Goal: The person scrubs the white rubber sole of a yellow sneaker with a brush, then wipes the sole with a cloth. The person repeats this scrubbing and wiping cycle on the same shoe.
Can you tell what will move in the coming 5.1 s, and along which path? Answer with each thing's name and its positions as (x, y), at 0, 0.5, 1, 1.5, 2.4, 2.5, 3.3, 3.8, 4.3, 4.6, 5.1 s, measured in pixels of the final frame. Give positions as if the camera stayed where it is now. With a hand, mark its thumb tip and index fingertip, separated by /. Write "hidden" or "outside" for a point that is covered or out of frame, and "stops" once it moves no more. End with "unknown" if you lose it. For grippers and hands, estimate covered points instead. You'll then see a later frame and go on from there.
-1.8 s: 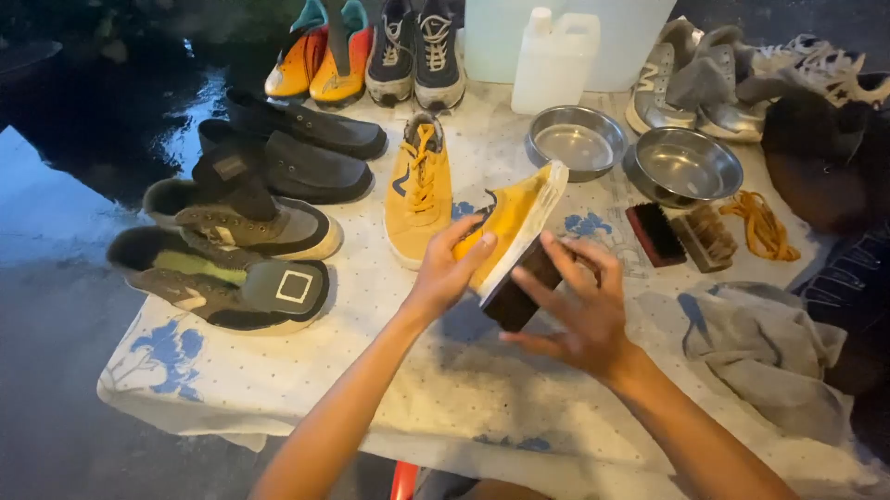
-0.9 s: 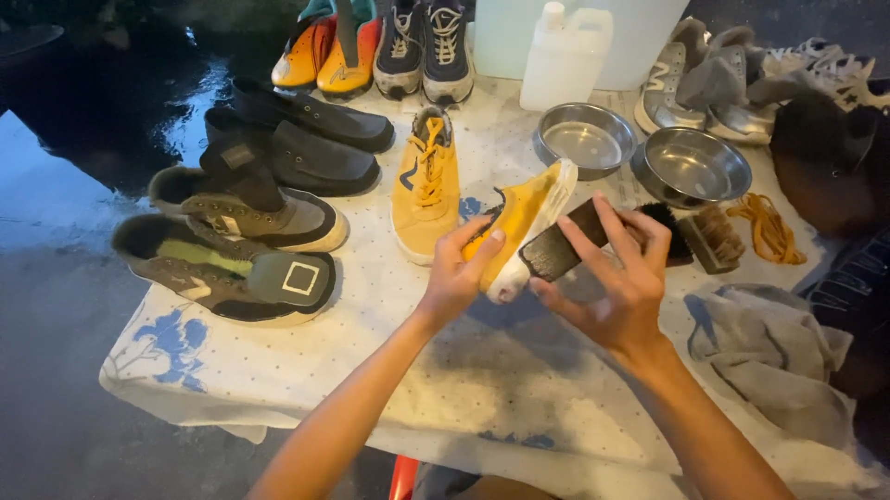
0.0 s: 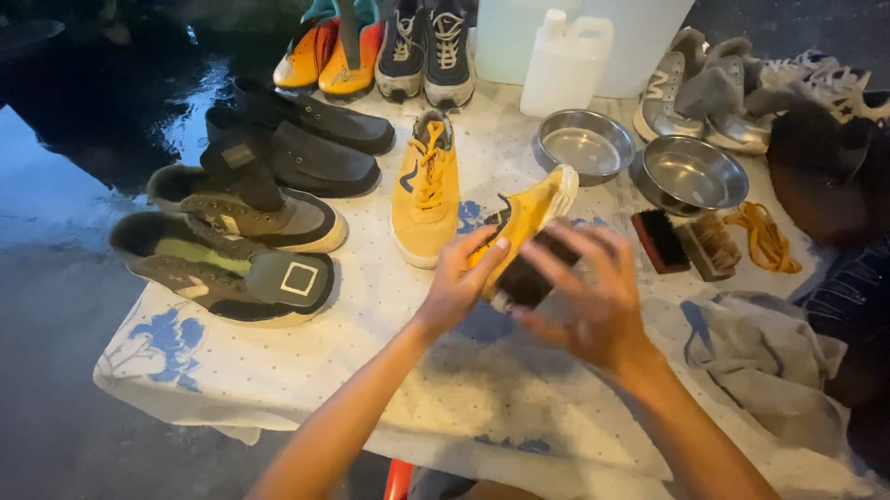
black scrub brush with white bristles: (537, 269) (529, 286) (533, 292) (523, 295) (541, 280) (528, 302) (552, 266) (530, 298) (532, 291) (548, 272) (552, 264)
right hand: (510, 310)/(520, 250) (498, 317)/(505, 269) (508, 319)/(511, 280) (504, 328)/(510, 280) (521, 323)/(526, 280) (513, 337)/(510, 315) (531, 305)/(543, 262) (508, 337)/(508, 299) (511, 334)/(525, 279) (520, 310)/(536, 251) (523, 302)/(537, 241)

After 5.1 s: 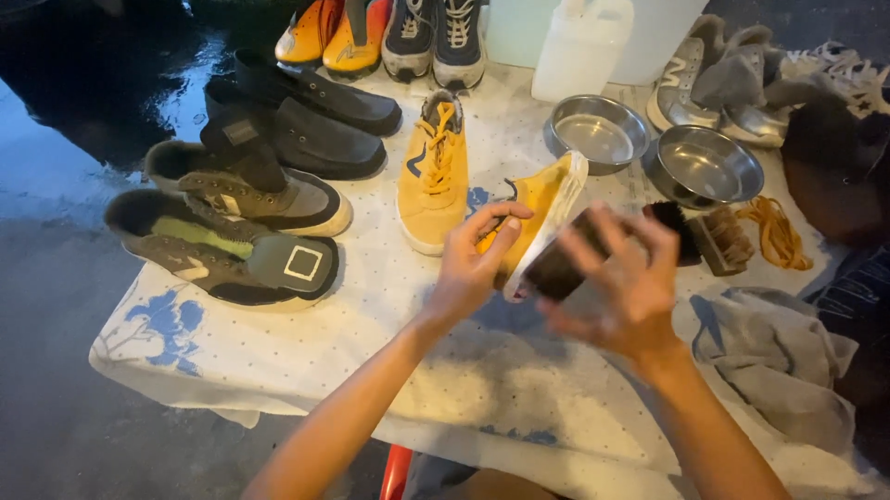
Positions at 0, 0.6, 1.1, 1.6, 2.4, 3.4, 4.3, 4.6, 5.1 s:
black scrub brush with white bristles: (569, 257) (551, 282) (550, 279) (567, 266) (550, 291) (557, 276) (559, 265) (555, 272) (573, 248)
left hand: (516, 220)/(529, 212) (515, 219)/(529, 211) (526, 224)/(540, 214) (518, 219)/(534, 210) (519, 222)/(536, 216) (524, 225)/(541, 219) (526, 229)/(542, 224) (520, 236)/(536, 232) (511, 231)/(528, 227)
right hand: (536, 295)/(555, 233) (523, 325)/(527, 273) (511, 328)/(518, 271) (530, 309)/(545, 250) (536, 326)/(529, 300) (524, 309)/(535, 256) (524, 314)/(533, 249) (525, 318)/(538, 255) (543, 281)/(570, 221)

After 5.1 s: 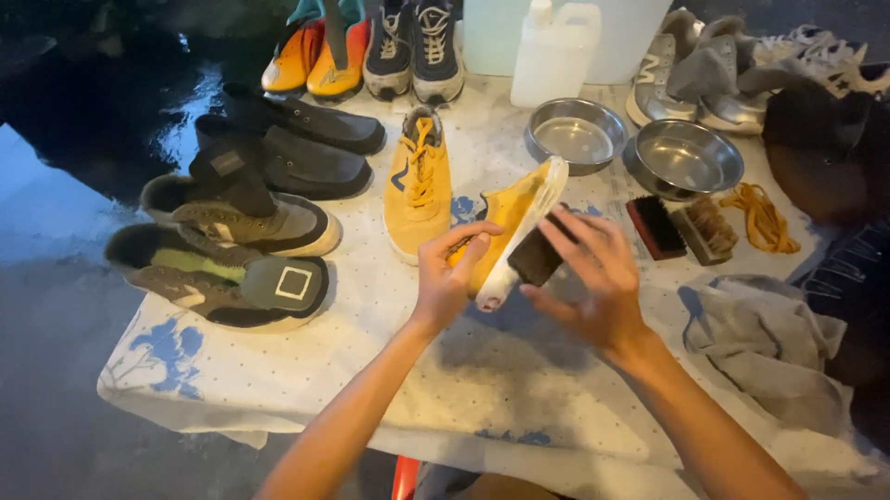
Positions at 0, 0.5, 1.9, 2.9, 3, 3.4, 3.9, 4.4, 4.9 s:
black scrub brush with white bristles: (545, 249) (532, 275) (545, 243) (532, 294) (505, 318) (535, 292) (523, 300) (539, 270) (543, 263)
right hand: (520, 283)/(540, 223) (508, 319)/(528, 253) (515, 281)/(534, 221) (517, 333)/(516, 294) (488, 344)/(481, 324) (521, 323)/(526, 297) (520, 332)/(512, 318) (526, 318)/(527, 267) (515, 304)/(535, 244)

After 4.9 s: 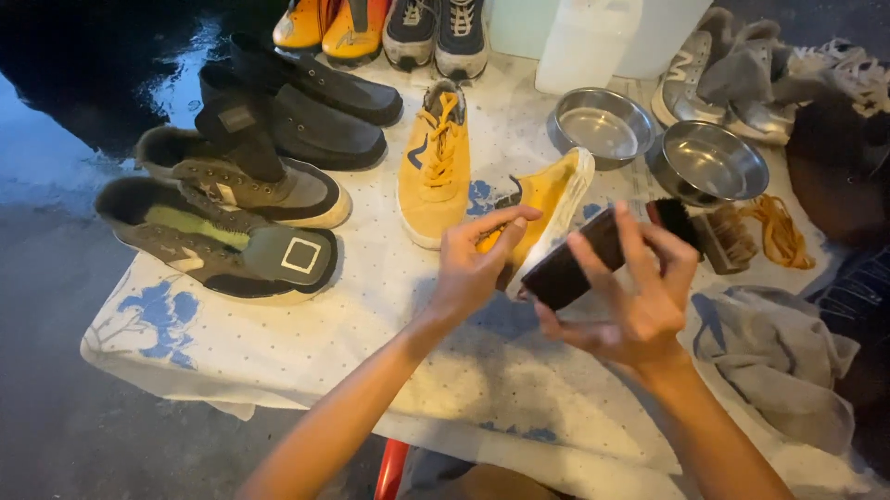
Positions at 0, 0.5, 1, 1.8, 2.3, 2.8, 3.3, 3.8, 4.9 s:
black scrub brush with white bristles: (576, 260) (551, 287) (577, 251) (585, 228) (563, 269) (585, 231) (575, 256) (580, 236) (589, 226)
right hand: (539, 300)/(571, 239) (504, 326)/(547, 265) (536, 280)/(568, 220) (556, 269)/(589, 201) (534, 314)/(557, 239) (561, 270)/(589, 202) (550, 295)/(573, 222) (562, 275)/(577, 208) (558, 254)/(586, 201)

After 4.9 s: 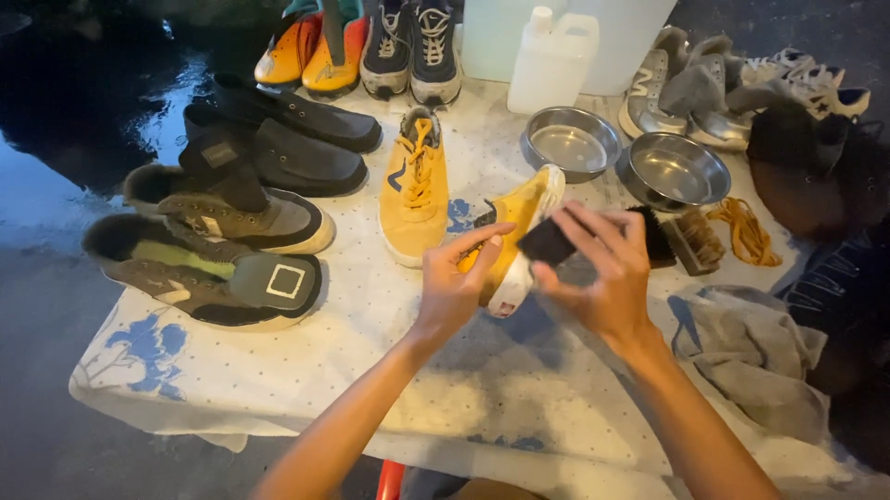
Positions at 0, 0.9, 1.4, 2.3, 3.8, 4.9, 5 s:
black scrub brush with white bristles: (556, 237) (554, 245) (553, 255) (539, 287) (570, 234) (551, 258) (551, 263)
right hand: (530, 266)/(553, 214) (529, 276)/(551, 224) (526, 291)/(543, 232) (513, 324)/(529, 257) (544, 253)/(572, 214) (535, 287)/(547, 229) (531, 298)/(540, 235)

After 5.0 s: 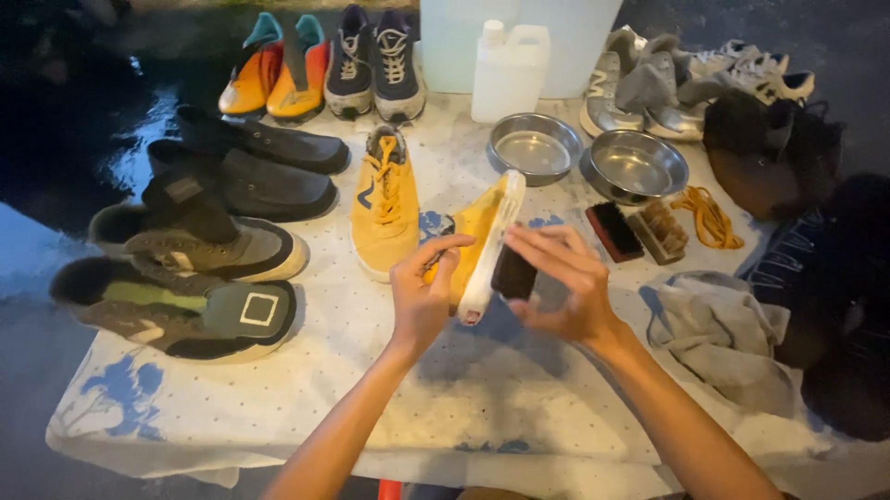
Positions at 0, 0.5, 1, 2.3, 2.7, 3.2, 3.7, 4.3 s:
black scrub brush with white bristles: (517, 267) (522, 255) (509, 271) (510, 278) (519, 258) (505, 287) (512, 263) (519, 258)
right hand: (501, 302)/(505, 241) (504, 287)/(518, 233) (489, 314)/(499, 247) (492, 318)/(502, 249) (500, 296)/(514, 232) (490, 341)/(489, 263) (482, 311)/(497, 244) (494, 297)/(511, 235)

